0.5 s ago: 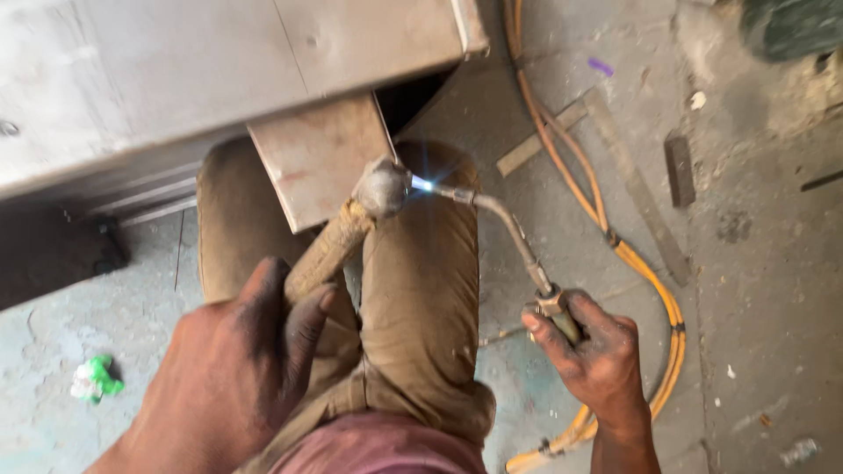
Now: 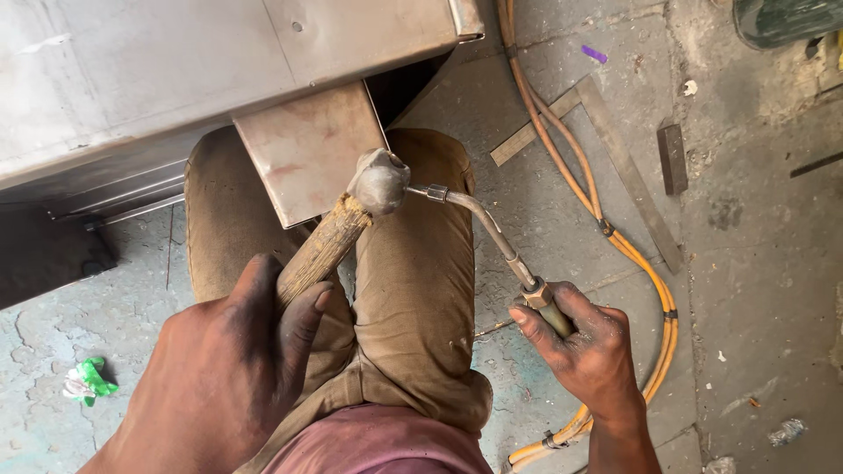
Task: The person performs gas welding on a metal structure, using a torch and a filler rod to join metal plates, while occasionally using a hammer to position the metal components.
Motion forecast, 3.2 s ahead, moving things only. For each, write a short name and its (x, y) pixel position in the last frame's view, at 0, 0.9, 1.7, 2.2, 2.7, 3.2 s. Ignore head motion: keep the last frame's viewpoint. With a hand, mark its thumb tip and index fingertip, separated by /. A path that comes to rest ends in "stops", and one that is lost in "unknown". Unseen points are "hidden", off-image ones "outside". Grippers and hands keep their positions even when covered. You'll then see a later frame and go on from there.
wooden-handled hammer: (335, 234) (335, 233) (333, 234) (326, 208) (278, 237) (325, 241)
gas welding torch: (519, 266) (521, 268) (577, 259) (654, 241) (678, 212) (652, 185)
left hand: (313, 307)/(271, 307) (316, 303)/(271, 309) (316, 299)/(276, 297) (303, 275)/(269, 293) (264, 304)/(240, 323) (324, 296)/(299, 306)
right hand: (517, 314)/(534, 303) (516, 313)/(534, 299) (551, 303)/(556, 293) (616, 286)/(617, 284) (636, 263)/(636, 260) (619, 241)/(617, 237)

